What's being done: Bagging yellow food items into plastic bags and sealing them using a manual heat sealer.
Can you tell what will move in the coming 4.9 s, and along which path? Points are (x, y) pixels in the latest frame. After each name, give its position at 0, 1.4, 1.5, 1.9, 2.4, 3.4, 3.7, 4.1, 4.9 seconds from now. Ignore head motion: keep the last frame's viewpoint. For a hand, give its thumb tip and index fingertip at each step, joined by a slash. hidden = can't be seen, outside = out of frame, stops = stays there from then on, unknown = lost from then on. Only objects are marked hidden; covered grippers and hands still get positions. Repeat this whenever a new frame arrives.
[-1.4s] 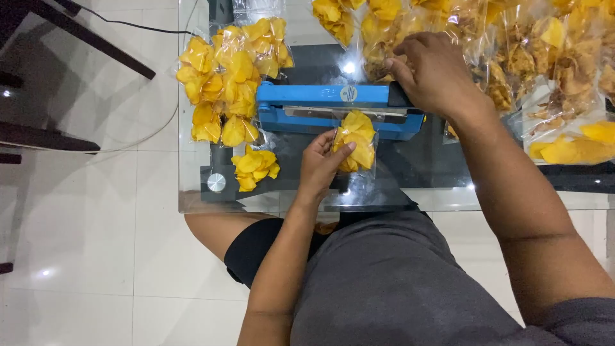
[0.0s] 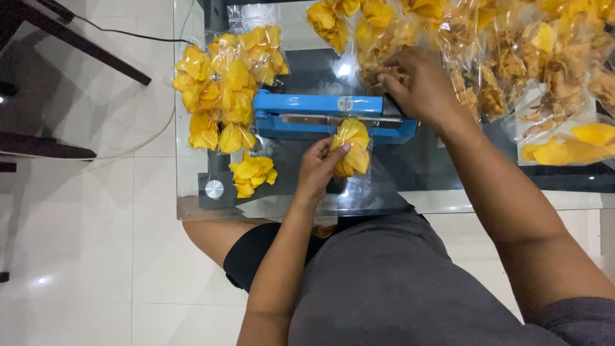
clear bag of yellow chips: (352, 147) (358, 162) (358, 168) (369, 180) (371, 186) (368, 179) (366, 177) (369, 174) (364, 171)
left hand: (348, 145)/(344, 138) (359, 164)/(349, 155) (358, 175)/(347, 163) (370, 195)/(357, 173) (368, 176)/(360, 160) (345, 150)/(357, 152) (366, 153)/(360, 145) (366, 152)/(361, 145) (349, 145)/(350, 153)
right hand: (381, 77)/(385, 67) (416, 96)/(409, 74) (424, 98)/(420, 92) (383, 172)/(377, 146) (366, 170)/(366, 164) (379, 144)/(369, 147) (378, 142)/(364, 146) (384, 138)/(370, 142) (387, 134)/(384, 134)

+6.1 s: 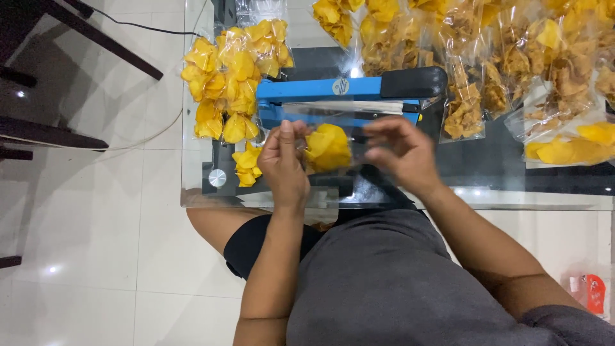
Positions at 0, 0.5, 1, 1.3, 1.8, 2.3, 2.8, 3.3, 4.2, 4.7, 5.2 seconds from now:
clear bag of yellow chips: (327, 148) (347, 161) (353, 158) (364, 129) (252, 91) (203, 49) (207, 58) stops
clear bag of yellow chips: (564, 152) (564, 152) (564, 152) (564, 152) (564, 152) (564, 152) (564, 152) (564, 152) (562, 153) (541, 137) (506, 112)
left hand: (285, 124)/(303, 126) (335, 133)/(331, 133) (306, 129)/(292, 151) (309, 144)/(304, 127) (256, 116)/(238, 107) (189, 56)/(171, 57) (199, 67)/(186, 59) (344, 155)/(318, 132) (349, 153)/(322, 132) (351, 152)/(323, 130) (382, 161)/(367, 136)
right hand: (364, 155)/(373, 126) (341, 177)/(340, 151) (348, 167)/(349, 143) (388, 127)/(372, 111) (334, 162)/(335, 162) (328, 166)/(336, 170) (329, 165)/(338, 171) (351, 155)/(357, 172) (576, 127)/outside unknown

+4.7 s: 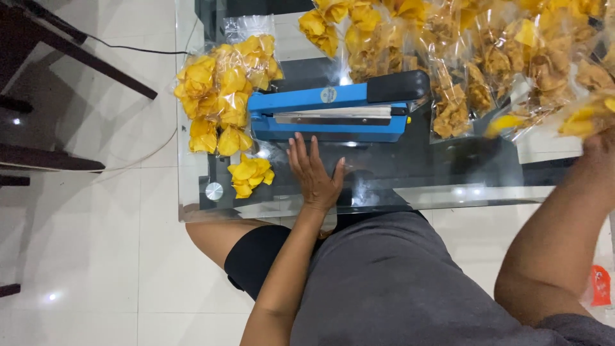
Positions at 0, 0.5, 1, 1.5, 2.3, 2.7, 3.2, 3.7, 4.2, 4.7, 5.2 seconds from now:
clear bag of yellow chips: (524, 131) (485, 109) (414, 151) (388, 146) (368, 144) (377, 146) (383, 150) (387, 164) (380, 186) (381, 187) (386, 176)
single yellow chip: hidden (455, 160) (455, 160) (455, 160) (475, 118) (410, 121) (387, 147) (403, 163) (428, 159) (410, 171) (399, 172)
left hand: (341, 158)/(312, 138) (372, 164)/(356, 140) (410, 162)/(405, 120) (394, 159)/(379, 120) (372, 168)/(351, 122) (359, 164)/(357, 125) (380, 174)/(369, 130) (373, 184)/(379, 141) (368, 205)/(383, 164) (365, 205)/(382, 168) (371, 195)/(382, 155)

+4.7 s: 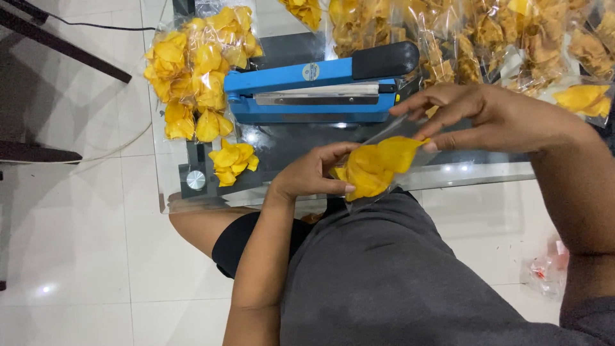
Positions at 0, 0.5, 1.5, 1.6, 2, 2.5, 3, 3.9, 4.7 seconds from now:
clear bag of yellow chips: (370, 170) (374, 159) (372, 152) (373, 146) (369, 150) (360, 138) (354, 150) (345, 150) (349, 153)
left hand: (354, 190)/(371, 150) (359, 179)/(371, 137) (354, 171)/(360, 134) (352, 164)/(358, 129) (358, 156)/(364, 143) (336, 135)/(342, 132) (328, 128)/(330, 126) (332, 126)/(329, 119) (326, 119)/(327, 120)
right hand: (433, 147)/(405, 142) (423, 147)/(410, 138) (418, 144)/(407, 131) (415, 145)/(400, 131) (396, 139)/(386, 128) (399, 124)/(394, 116) (372, 135)/(376, 131) (362, 128)/(357, 119) (366, 128)/(359, 117)

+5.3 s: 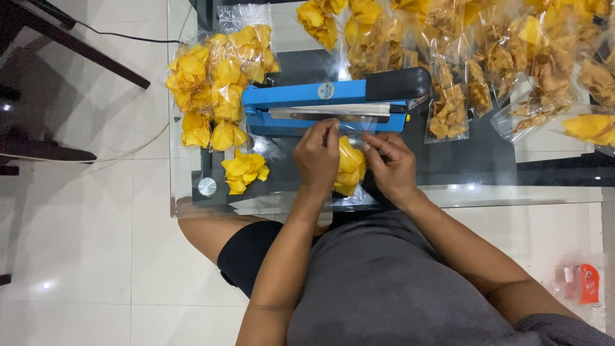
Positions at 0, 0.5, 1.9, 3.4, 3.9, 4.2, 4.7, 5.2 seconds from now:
clear bag of yellow chips: (349, 164) (346, 151) (342, 145) (344, 146) (344, 149) (343, 145) (341, 147) (348, 175)
left hand: (333, 126)/(335, 124) (334, 128)/(324, 116) (337, 155)/(319, 127) (338, 161)/(316, 136) (324, 151)/(336, 155) (338, 143)/(344, 142) (339, 141)/(340, 138) (351, 182)/(346, 165)
right hand: (368, 145)/(366, 132) (366, 131)/(364, 118) (427, 104)/(419, 106) (375, 77)/(369, 65) (377, 79)/(368, 70) (373, 75)/(373, 61) (372, 54)/(378, 45) (410, 91)/(426, 111)

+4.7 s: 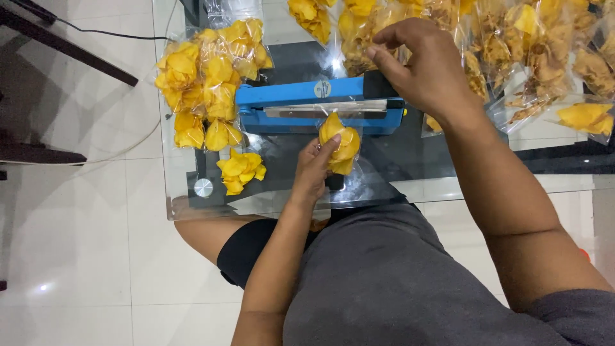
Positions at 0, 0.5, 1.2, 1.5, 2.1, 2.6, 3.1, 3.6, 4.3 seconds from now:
clear bag of yellow chips: (339, 143) (347, 172) (361, 177) (361, 179) (365, 179) (367, 181) (364, 174) (385, 177) (397, 183)
left hand: (337, 138)/(338, 134) (351, 179)/(344, 161) (358, 170)/(348, 151) (334, 157)/(349, 145) (328, 151)/(340, 152) (357, 156)/(356, 155) (338, 152)/(344, 140) (324, 151)/(333, 129) (366, 168)/(362, 140)
right hand: (370, 49)/(376, 39) (410, 87)/(426, 107) (362, 160)/(360, 155) (370, 154)/(366, 150) (384, 137)/(379, 142) (362, 160)/(362, 154) (382, 139)/(365, 133) (375, 140)/(355, 151) (359, 156)/(347, 187)

